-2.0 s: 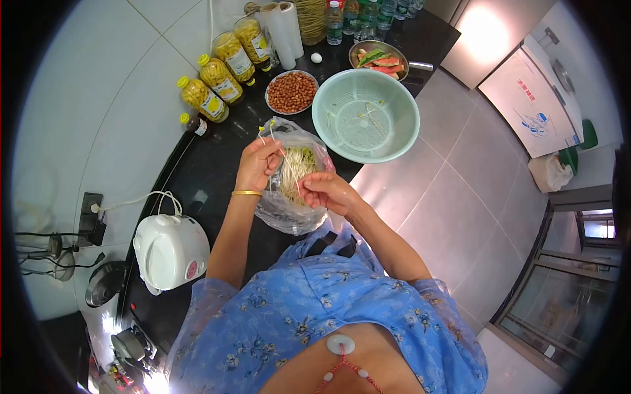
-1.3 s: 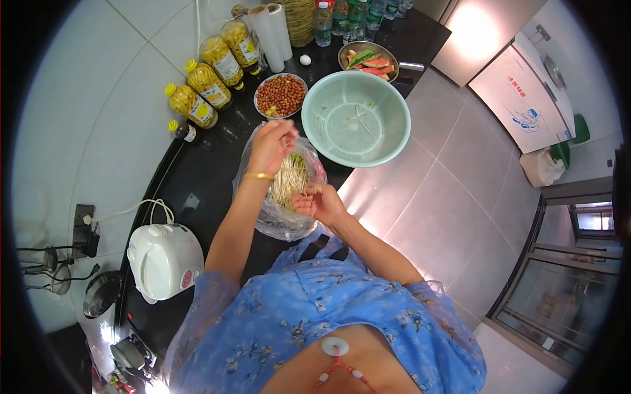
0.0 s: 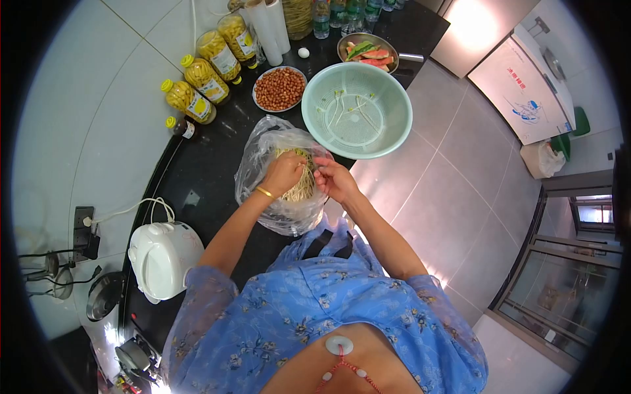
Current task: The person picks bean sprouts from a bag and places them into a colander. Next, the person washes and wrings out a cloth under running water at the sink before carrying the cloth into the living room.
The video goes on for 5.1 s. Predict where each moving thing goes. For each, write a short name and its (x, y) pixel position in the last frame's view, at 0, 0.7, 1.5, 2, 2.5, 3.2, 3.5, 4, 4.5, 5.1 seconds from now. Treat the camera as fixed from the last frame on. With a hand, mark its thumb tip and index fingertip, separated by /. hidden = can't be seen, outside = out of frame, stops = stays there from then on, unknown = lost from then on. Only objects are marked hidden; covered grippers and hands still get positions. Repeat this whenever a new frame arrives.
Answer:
bean sprout: hidden (270, 169) (286, 181) (330, 104) hidden hidden hidden hidden hidden hidden
bean sprout: hidden hidden hidden hidden hidden (289, 168) (274, 183) (268, 196) (273, 162) (328, 107)
left hand: (299, 166)/(302, 161) (265, 167)/(267, 167) (281, 177)/(281, 178) (324, 106)/(321, 96) (292, 167)/(288, 167) (286, 166)/(284, 167) (272, 168)/(275, 169) (280, 183)/(279, 187) (268, 148)/(271, 148) (320, 106)/(320, 101)
right hand: (320, 169)/(317, 160) (305, 175)/(299, 174) (301, 186)/(299, 189) (312, 177)/(311, 183) (315, 182)/(313, 178) (317, 189)/(314, 187) (304, 177)/(301, 177) (289, 181)/(287, 178) (284, 174)/(280, 175) (298, 177)/(295, 178)

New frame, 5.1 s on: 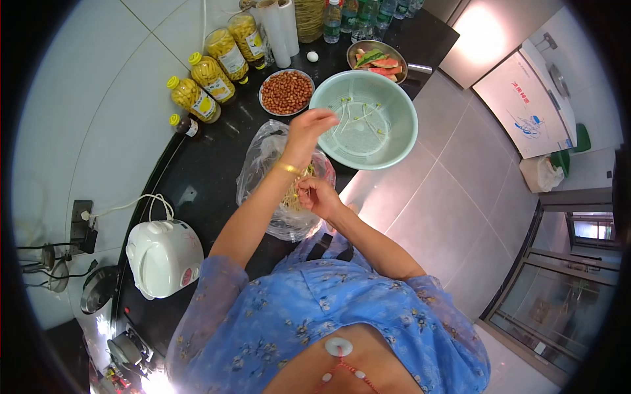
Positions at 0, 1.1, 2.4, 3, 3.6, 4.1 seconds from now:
small bunch of bean sprouts: hidden (290, 185) (255, 200) (262, 192) (289, 161) (271, 157)
left hand: (329, 118)/(330, 112) (289, 182)/(283, 185) (253, 211)/(251, 212) (253, 184)/(254, 182) (290, 164)/(287, 159) (273, 158)/(271, 157)
right hand: (302, 185)/(299, 186) (305, 193)/(301, 195) (261, 191)/(259, 189) (277, 207)/(274, 201) (307, 204)/(301, 196) (297, 173)/(291, 177)

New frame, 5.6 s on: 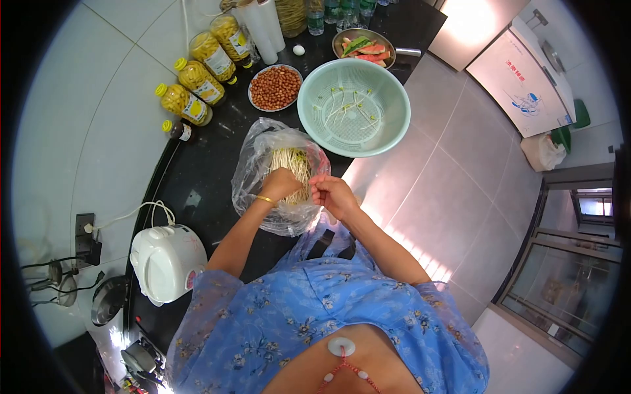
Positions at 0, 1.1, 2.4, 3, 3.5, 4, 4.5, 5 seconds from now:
small bunch of bean sprouts: hidden hidden (276, 178) (285, 199) (282, 199) (270, 186) (230, 174) (269, 161)
left hand: (300, 186)/(288, 186) (260, 166)/(271, 171) (275, 177)/(273, 179) (290, 192)/(289, 191) (279, 190)/(280, 188) (272, 177)/(276, 178) (221, 161)/(234, 162) (272, 162)/(267, 161)
right hand: (318, 183)/(312, 183) (295, 201)/(290, 205) (295, 191)/(294, 195) (285, 203)/(288, 206) (283, 208)/(286, 210) (293, 209)/(292, 208) (279, 188)/(277, 187) (289, 202)/(285, 197)

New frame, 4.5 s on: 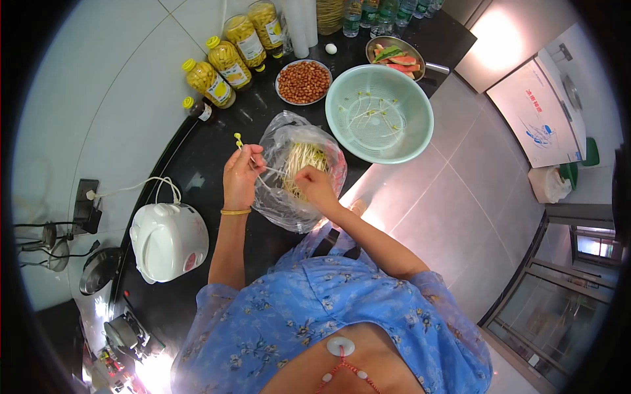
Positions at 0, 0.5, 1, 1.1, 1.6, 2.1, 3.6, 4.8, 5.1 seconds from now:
small bunch of bean sprouts: (252, 161) (289, 153) (281, 167) (277, 170) (285, 152) (343, 108) hidden hidden hidden
small bunch of bean sprouts: hidden hidden hidden hidden hidden hidden hidden (293, 151) (278, 156)
left hand: (246, 146)/(260, 150) (292, 155)/(287, 153) (284, 165)/(280, 172) (282, 168)/(280, 176) (291, 161)/(291, 166) (347, 112)/(346, 117) (294, 174)/(291, 177) (291, 154)/(288, 153) (278, 155)/(276, 156)
right hand: (299, 182)/(296, 181) (305, 198)/(301, 192) (306, 192)/(303, 189) (305, 189)/(303, 188) (308, 191)/(302, 196) (334, 182)/(328, 182) (301, 200)/(295, 204) (323, 195)/(318, 193) (318, 186)/(313, 184)

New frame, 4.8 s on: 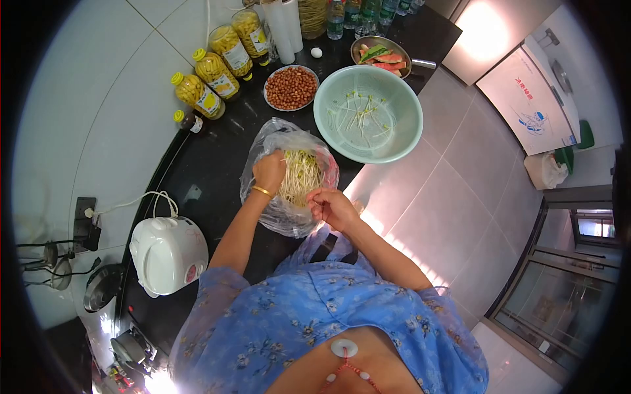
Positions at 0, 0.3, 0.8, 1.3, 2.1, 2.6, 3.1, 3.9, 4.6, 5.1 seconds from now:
small bunch of bean sprouts: (284, 158) (269, 163) (283, 165) (351, 99) hidden hidden hidden hidden hidden hidden
bean sprout: hidden hidden hidden hidden (292, 173) (284, 196) (271, 146) hidden hidden hidden
bean sprout: hidden hidden hidden hidden hidden hidden hidden hidden (286, 154) (274, 164)
left hand: (282, 161)/(280, 160) (268, 162)/(266, 164) (287, 167)/(285, 169) (346, 90)/(342, 90) (292, 167)/(288, 173) (282, 182)/(279, 185) (277, 155)/(277, 157) (285, 159)/(283, 155) (282, 158)/(281, 157) (273, 169)/(274, 167)
right hand: (317, 198)/(311, 197) (310, 190)/(305, 189) (299, 187)/(294, 190) (313, 189)/(307, 191) (313, 194)/(307, 196) (293, 208)/(286, 212) (309, 189)/(307, 191) (315, 187)/(309, 187) (315, 160)/(314, 146) (294, 173)/(287, 176)

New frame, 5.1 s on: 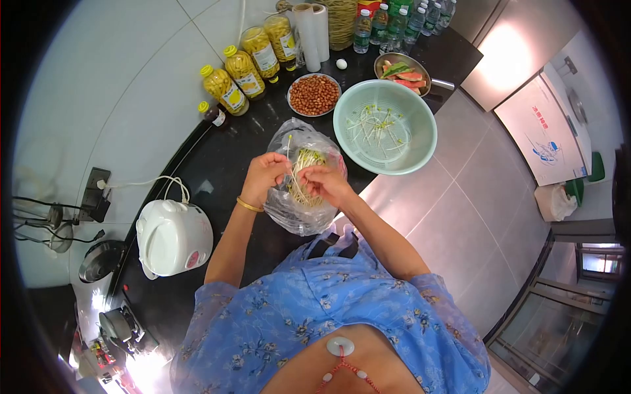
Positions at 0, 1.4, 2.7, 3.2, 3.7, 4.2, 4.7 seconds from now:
bean sprout: hidden hidden hidden (301, 177) (277, 158) (293, 156) hidden
left hand: (289, 166)/(290, 164) (316, 201)/(321, 197) (303, 168)/(298, 169) (298, 180)/(294, 179) (279, 161)/(280, 158) (291, 162)/(294, 158) (306, 163)/(305, 157)
right hand: (308, 173)/(301, 175) (342, 177)/(337, 175) (294, 212)/(292, 205) (311, 204)/(305, 197) (298, 195)/(292, 197) (318, 191)/(310, 189) (327, 190)/(319, 188)

